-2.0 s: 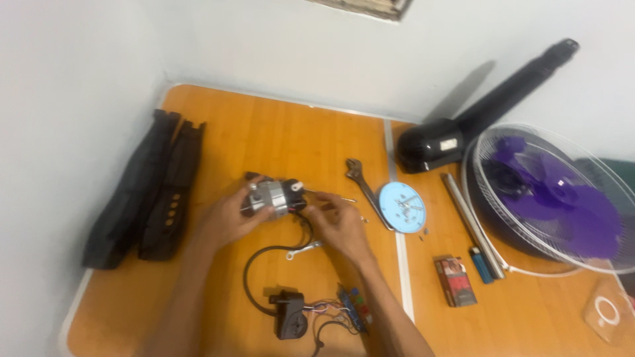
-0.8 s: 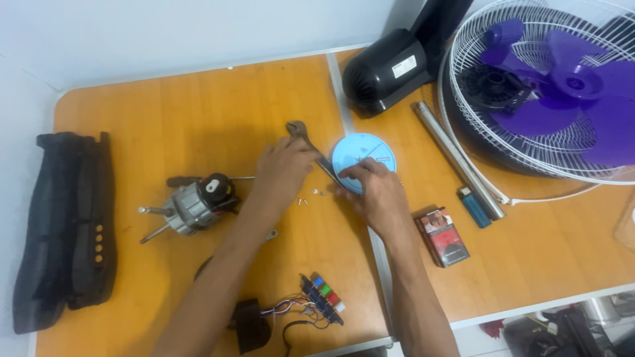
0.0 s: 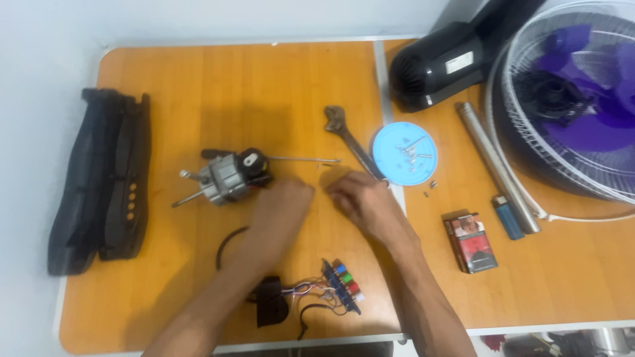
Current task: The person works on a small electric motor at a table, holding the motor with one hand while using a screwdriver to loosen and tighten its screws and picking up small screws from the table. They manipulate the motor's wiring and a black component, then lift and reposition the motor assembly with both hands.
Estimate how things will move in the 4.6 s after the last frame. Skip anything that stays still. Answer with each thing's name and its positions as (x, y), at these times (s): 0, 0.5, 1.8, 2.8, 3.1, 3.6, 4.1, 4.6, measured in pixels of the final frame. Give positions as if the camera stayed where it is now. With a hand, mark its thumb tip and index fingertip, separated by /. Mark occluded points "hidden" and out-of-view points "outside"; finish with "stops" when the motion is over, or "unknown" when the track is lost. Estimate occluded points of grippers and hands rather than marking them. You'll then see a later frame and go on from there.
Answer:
white plastic link arm: (300, 216) (310, 213) (315, 159) (304, 176) (302, 175) (299, 176) (293, 186) (293, 187)
black plastic pivot housing: (271, 301) (271, 301) (271, 301) (259, 213) (257, 214) (253, 224) (263, 239) (261, 234)
switch board with colored buttons: (343, 286) (343, 286) (343, 286) (301, 239) (302, 239) (297, 236) (306, 239) (306, 239)
left hand: (297, 205)/(302, 200) (304, 224)/(302, 208) (281, 279)/(272, 249) (293, 215)/(276, 178) (293, 214)/(276, 179) (289, 206)/(279, 189) (285, 214)/(279, 194) (283, 213)/(278, 192)
right hand: (337, 199)/(332, 189) (313, 222)/(310, 201) (343, 146)/(343, 141) (319, 163)/(325, 147) (316, 164)/(323, 147) (311, 167)/(317, 147) (310, 177)/(314, 160) (308, 180)/(312, 165)

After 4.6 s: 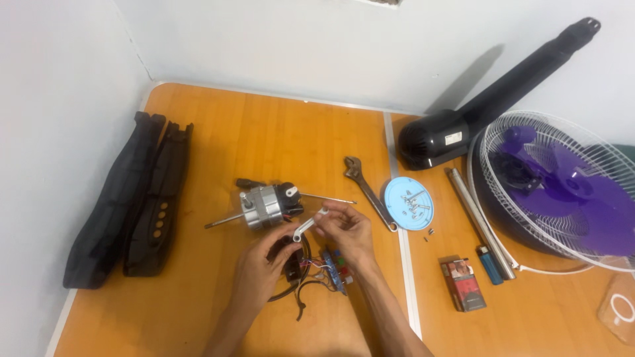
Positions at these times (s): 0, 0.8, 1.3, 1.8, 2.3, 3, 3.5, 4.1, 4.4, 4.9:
white plastic link arm: (310, 223) (306, 225) (312, 224) (316, 223) (315, 253) hidden hidden hidden hidden hidden
switch board with colored buttons: (336, 270) (336, 270) (336, 270) (336, 270) (336, 270) (336, 270) (336, 270) (319, 271) (313, 285) (305, 294)
left hand: (299, 247)/(294, 227) (297, 244)/(292, 233) (301, 245)/(299, 233) (304, 249)/(302, 235) (308, 252)/(299, 236) (306, 248)/(295, 223) (297, 248)/(296, 231) (303, 240)/(309, 226) (304, 236)/(301, 231) (306, 237)/(304, 233)
right hand: (320, 219)/(322, 206) (376, 217)/(374, 209) (324, 243)/(322, 237) (315, 237)/(311, 238) (315, 239)/(314, 238) (316, 245)/(311, 232) (310, 244)/(307, 234) (319, 237)/(314, 229) (320, 238)/(314, 229) (323, 244)/(317, 230)

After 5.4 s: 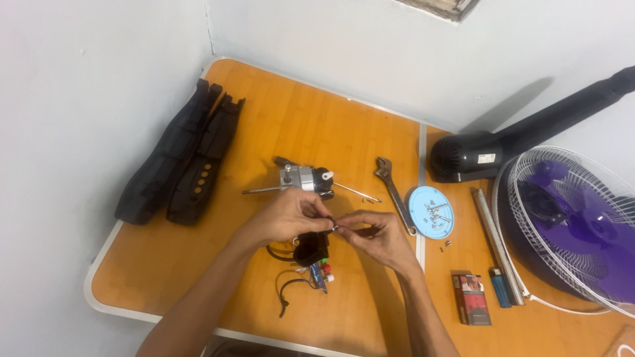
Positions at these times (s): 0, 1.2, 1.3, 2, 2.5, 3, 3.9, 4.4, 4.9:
black plastic pivot housing: (312, 247) (303, 244) (300, 243) (291, 242) (293, 250) stops
screwdriver with black and red handle: (335, 183) (335, 183) (336, 184) (358, 144) (380, 173) (361, 174) (355, 185) (338, 191) (337, 183)
left hand: (329, 225)/(326, 222) (318, 225)/(318, 221) (314, 222)/(315, 217) (303, 227)/(307, 219) (301, 234)/(303, 226) (309, 232)/(311, 219) stops
right hand: (343, 231)/(340, 223) (344, 227)/(340, 224) (361, 197)/(359, 190) (376, 165)/(376, 164) (340, 199)/(344, 184) (331, 205)/(335, 202) (364, 170)/(393, 149) (356, 191)/(374, 167) (331, 179)/(366, 150)

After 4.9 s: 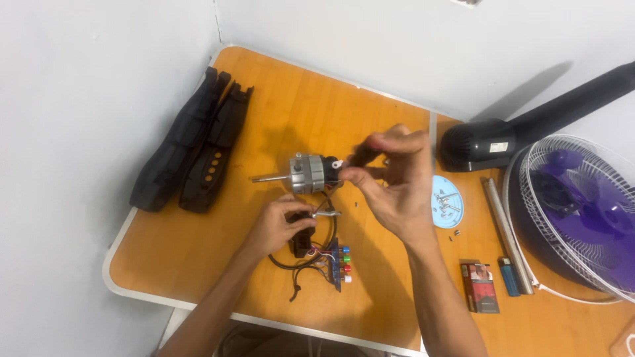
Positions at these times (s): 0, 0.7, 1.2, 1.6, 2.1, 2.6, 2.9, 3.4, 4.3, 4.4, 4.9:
white plastic link arm: (326, 213) (328, 212) (331, 216) (322, 213) (326, 205) (320, 198) (318, 203) (322, 205) (320, 210) stops
screwdriver with black and red handle: (349, 172) (354, 181) (387, 178) (394, 179) (393, 170) (390, 175) (390, 181) (400, 172) (396, 177) stops
left hand: (316, 223)/(315, 208) (320, 239)/(303, 211) (308, 227)/(310, 215) (313, 218)/(312, 207) (309, 217)/(311, 204) (311, 222)/(312, 213) (309, 224)/(310, 215) (311, 227)/(313, 215) (304, 224)/(311, 208) stops
right hand: (343, 168)/(378, 138) (357, 175)/(390, 157) (404, 169)/(443, 155) (423, 167)/(459, 155) (423, 160)/(449, 139) (427, 166)/(448, 141) (424, 163)/(450, 157) (438, 160)/(461, 142) (439, 164)/(465, 142) (434, 170)/(460, 142) (434, 172)/(454, 150)

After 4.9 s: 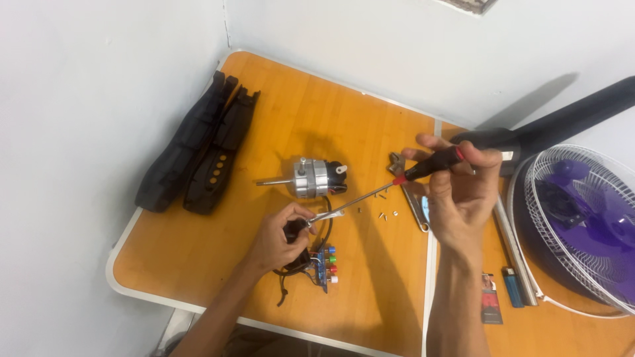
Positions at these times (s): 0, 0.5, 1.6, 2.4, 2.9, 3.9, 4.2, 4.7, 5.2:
white plastic link arm: (327, 216) (323, 214) (328, 224) (326, 219) (332, 219) (318, 188) (330, 205) (318, 164) (316, 137)
black plastic pivot housing: (296, 236) (296, 235) (296, 237) (293, 235) (295, 236) (299, 224) (309, 225) (329, 210) (328, 177)
switch board with colored buttons: (325, 268) (325, 268) (325, 268) (325, 268) (325, 268) (331, 267) (339, 272) (335, 256) (318, 236)
screwdriver with black and red handle: (395, 182) (399, 184) (409, 174) (405, 170) (483, 161) (390, 250) (389, 244) stops
left hand: (305, 232)/(311, 218) (303, 230)/(313, 216) (304, 230)/(311, 224) (302, 224)/(310, 219) (303, 228)/(313, 219) (300, 219)/(311, 210) (315, 223)/(320, 198) (295, 191)/(300, 179) (303, 167)/(307, 153)
right hand: (437, 179)/(458, 158) (430, 174)/(464, 160) (450, 154)/(473, 142) (441, 156)/(464, 134) (495, 161)/(515, 131) (351, 232)/(351, 222) (325, 235)/(327, 213) (336, 214)/(343, 193) (329, 179)/(345, 159)

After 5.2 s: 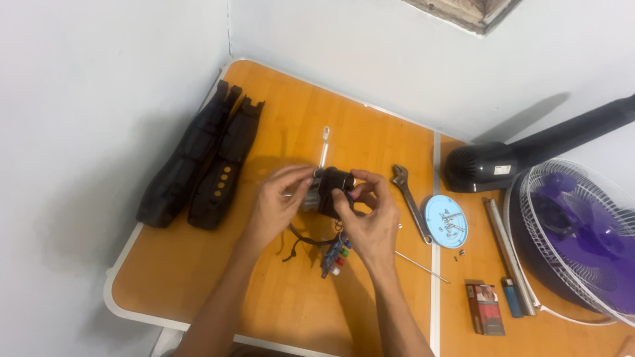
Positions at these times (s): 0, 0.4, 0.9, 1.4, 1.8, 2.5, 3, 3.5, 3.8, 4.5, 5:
silver electric motor: (313, 198) (313, 198) (313, 198) (313, 198) (316, 196) (322, 191) (311, 196) (313, 198) (314, 195) (328, 193) (337, 189)
white plastic link arm: (323, 150) (316, 151) (308, 150) (302, 156) (300, 159) (315, 164) (323, 178) (328, 181) (327, 180) (333, 179) (340, 179)
black plastic pivot housing: (335, 190) (336, 180) (329, 170) (320, 173) (307, 188) (275, 189) (270, 175) (264, 161) (260, 165) (267, 165) (273, 165)
switch board with colored buttons: (336, 255) (340, 249) (338, 238) (341, 241) (315, 254) stops
left hand: (309, 180)/(313, 166) (307, 176)/(312, 166) (305, 175)/(305, 163) (301, 178)/(300, 169) (289, 192)/(293, 178) (312, 168)/(305, 159) (317, 183)/(316, 173) (321, 186)/(325, 181) (319, 183)/(323, 178) (336, 184)/(333, 168) (330, 188)/(336, 167)
right hand: (337, 192)/(353, 173) (343, 174)/(350, 153) (334, 156)/(340, 141) (324, 157)/(329, 143) (304, 177)/(316, 168) (334, 203)/(342, 182) (326, 188)/(335, 176) (336, 190)/(337, 177) (337, 188)/(336, 178) (376, 198)/(375, 192) (391, 228)/(392, 222)

